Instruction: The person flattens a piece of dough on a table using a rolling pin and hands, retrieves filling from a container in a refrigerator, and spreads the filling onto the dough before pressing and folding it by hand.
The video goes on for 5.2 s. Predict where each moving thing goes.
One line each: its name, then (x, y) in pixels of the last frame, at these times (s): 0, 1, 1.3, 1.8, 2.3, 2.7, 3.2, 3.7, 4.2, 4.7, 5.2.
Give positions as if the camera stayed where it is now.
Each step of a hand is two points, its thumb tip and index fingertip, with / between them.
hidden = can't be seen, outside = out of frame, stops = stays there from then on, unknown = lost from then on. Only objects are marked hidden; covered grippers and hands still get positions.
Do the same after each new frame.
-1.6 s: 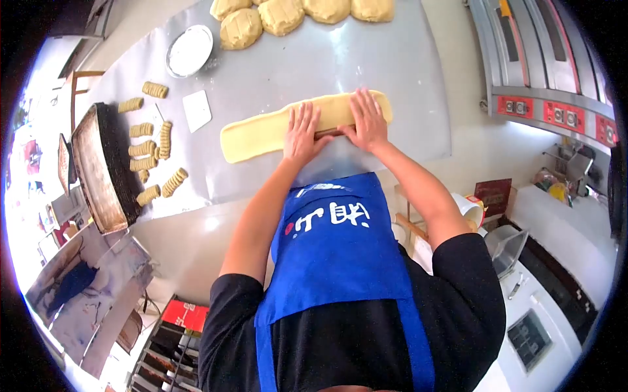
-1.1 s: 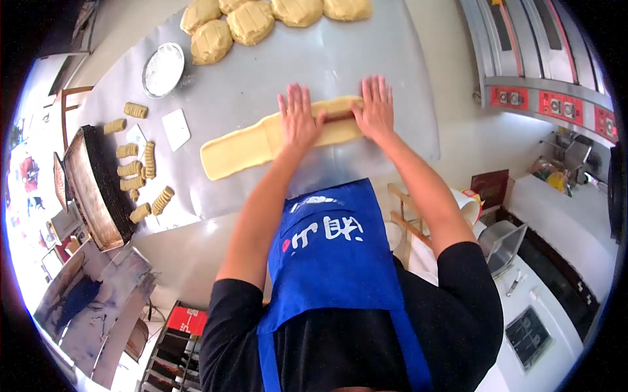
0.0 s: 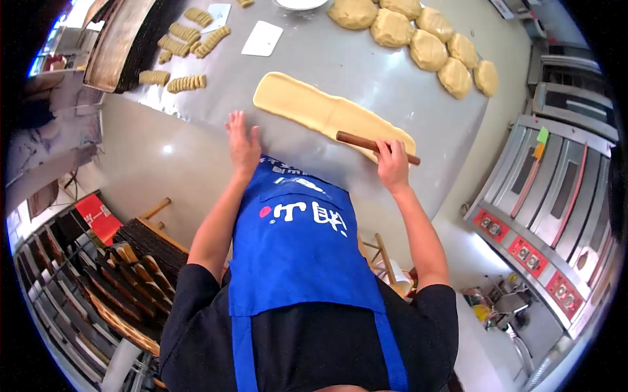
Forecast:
wooden rolling pin: (379, 147) (285, 115) (305, 116) (260, 116) (217, 108) (238, 113) (276, 126) (342, 138) (372, 148) (382, 152) (417, 171)
long flat sheet of dough: (334, 115) (334, 115) (334, 115) (327, 118) (317, 116) (326, 117) (333, 119) (332, 110) (334, 108) (330, 110) (333, 116)
left hand: (257, 128)/(245, 111) (192, 134)/(183, 130) (206, 185)/(198, 187) (264, 260)/(263, 267) (278, 250)/(280, 255) (247, 238)/(255, 238) (269, 245)/(270, 247) (273, 248)/(273, 251) (242, 233)/(241, 234) (249, 236)/(244, 236) (251, 239)/(245, 240)
right hand: (377, 153)/(378, 140) (314, 124)/(314, 109) (338, 120)/(320, 112) (263, 108)/(256, 81) (236, 99)/(231, 73) (260, 112)/(250, 89) (267, 107)/(262, 89) (354, 142)/(345, 120) (371, 152)/(364, 129) (362, 142)/(358, 118) (416, 163)/(434, 149)

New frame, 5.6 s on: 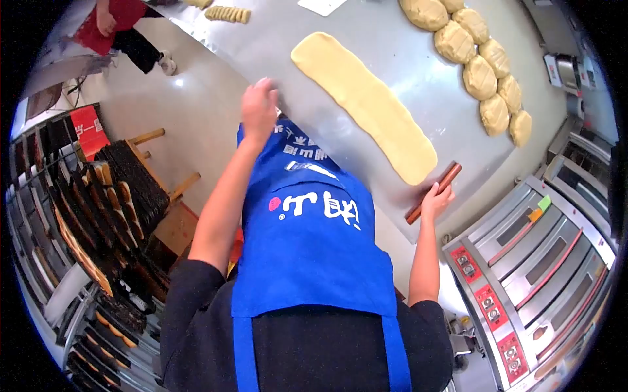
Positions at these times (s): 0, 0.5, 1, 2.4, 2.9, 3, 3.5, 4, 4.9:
wooden rolling pin: (434, 193) (395, 119) (345, 72) (422, 56) stops
left hand: (275, 94)/(268, 79) (288, 62)/(288, 54) (238, 107)/(236, 101) (319, 83)/(311, 64) (292, 77)/(291, 71) (283, 69)/(280, 61) (286, 80)/(289, 62) (290, 85)/(291, 65) (356, 140)/(366, 112)
right hand: (437, 183)/(451, 181) (383, 128)/(374, 113) (295, 52)/(294, 25) (329, 67)/(331, 37) (314, 57)/(321, 31) (313, 62)/(318, 33) (296, 90)/(296, 54) (312, 103)/(316, 66) (360, 146)/(379, 126)

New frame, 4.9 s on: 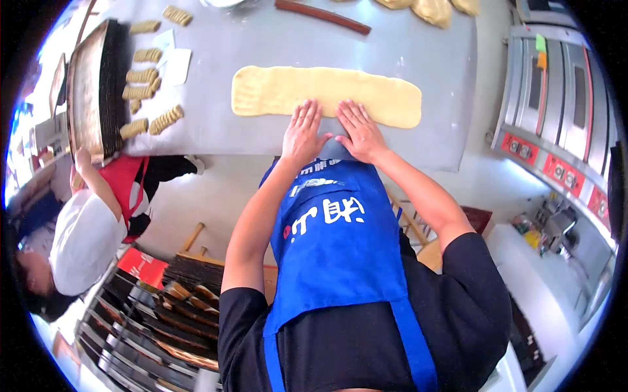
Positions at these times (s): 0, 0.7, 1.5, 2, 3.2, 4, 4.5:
left hand: (331, 133)/(320, 105) (368, 139)/(370, 113) (238, 74)/(238, 62) (223, 79)/(229, 72) (421, 146)/(433, 119) (477, 161)/(478, 150) (546, 176)/(549, 165)
right hand: (339, 135)/(340, 107) (387, 139)/(400, 118) (275, 110)/(277, 79) (243, 99)/(246, 73) (400, 238)/(413, 236) (488, 209)/(488, 205) (526, 208)/(525, 206)

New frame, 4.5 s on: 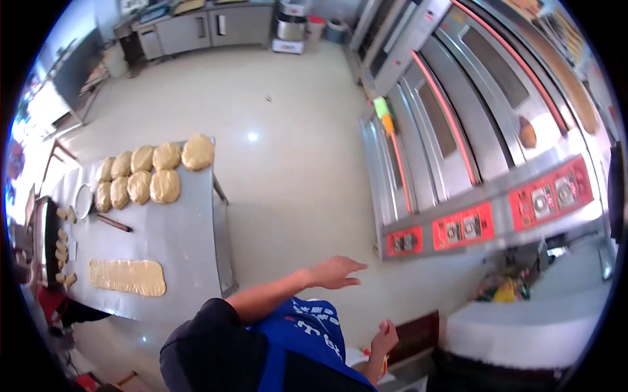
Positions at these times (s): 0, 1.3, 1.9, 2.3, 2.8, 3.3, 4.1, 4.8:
stainless steel refrigerator door: (184, 33) (184, 33) (184, 33) (184, 33) (184, 33) (159, 23) (149, 20) (152, 49)
left hand: (356, 281)/(363, 262) (257, 123)/(257, 132) (221, 104)/(223, 109) (192, 85)/(195, 89) (164, 65)/(166, 67) (159, 56)/(159, 58) (160, 43)/(163, 46) (127, 67)/(132, 75)
right hand: (385, 323)/(386, 320) (346, 135)/(349, 140) (283, 70)/(285, 72) (242, 46)/(244, 47) (206, 30)/(208, 31) (202, 25)/(202, 24) (169, 37)/(166, 39) (197, 26)/(196, 29)

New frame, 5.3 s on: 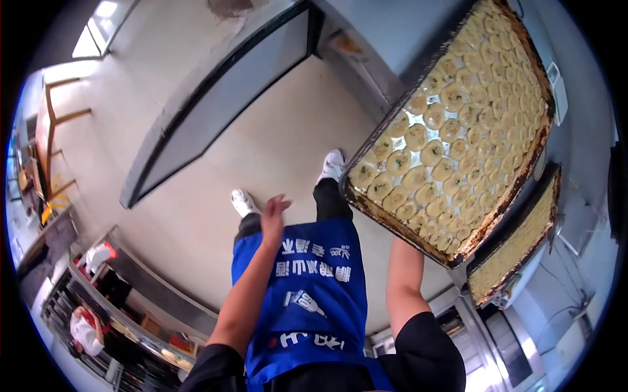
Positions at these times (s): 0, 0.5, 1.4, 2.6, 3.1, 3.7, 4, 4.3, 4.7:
lime green plastic bowl: hidden (357, 141) (364, 122) (361, 126) (360, 127) (359, 126) (358, 127) (357, 126) (362, 126)
lump of filling: hidden hidden (413, 113) (424, 108) (421, 108) (403, 115) (417, 113) (438, 111) (441, 139)
left hand: (279, 199)/(283, 196) (396, 164)/(382, 152) (395, 169)/(377, 144) (396, 172)/(376, 146) (396, 175)/(375, 148) stops
right hand: (419, 185)/(413, 174) (409, 186)/(402, 174) (422, 114)/(422, 110) (432, 93)/(426, 88) (433, 91)/(422, 88) (401, 101)/(410, 87) (420, 101)/(419, 96) (451, 112)/(447, 103) (459, 157)/(445, 138)

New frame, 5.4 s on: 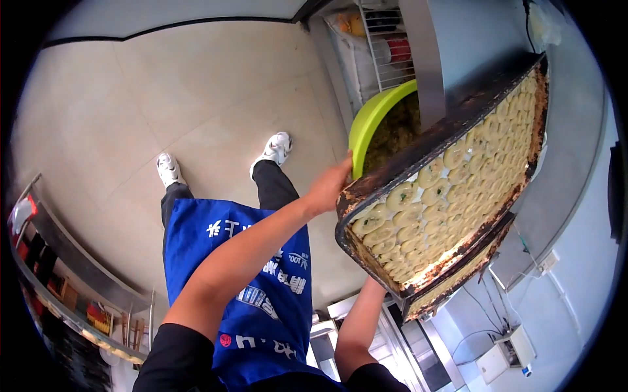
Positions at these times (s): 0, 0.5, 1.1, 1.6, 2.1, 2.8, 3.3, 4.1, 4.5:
stainless steel refrigerator door: (177, 12) (177, 12) outside (125, 70) (270, 117) (327, 148) (327, 148) hidden hidden
lime green plastic bowl: (390, 127) (401, 117) hidden hidden hidden hidden hidden hidden hidden
lump of filling: (381, 240) (353, 291) (343, 335) (288, 369) outside (280, 354) outside (155, 391) (154, 389)
left hand: (360, 172)/(360, 156) (393, 158)/(395, 164) unknown
right hand: (407, 241)/(398, 220) (376, 285)/(359, 276) (365, 335)/(354, 323) (316, 374)/(309, 365) outside (269, 359)/(270, 342) outside outside outside/(149, 388)

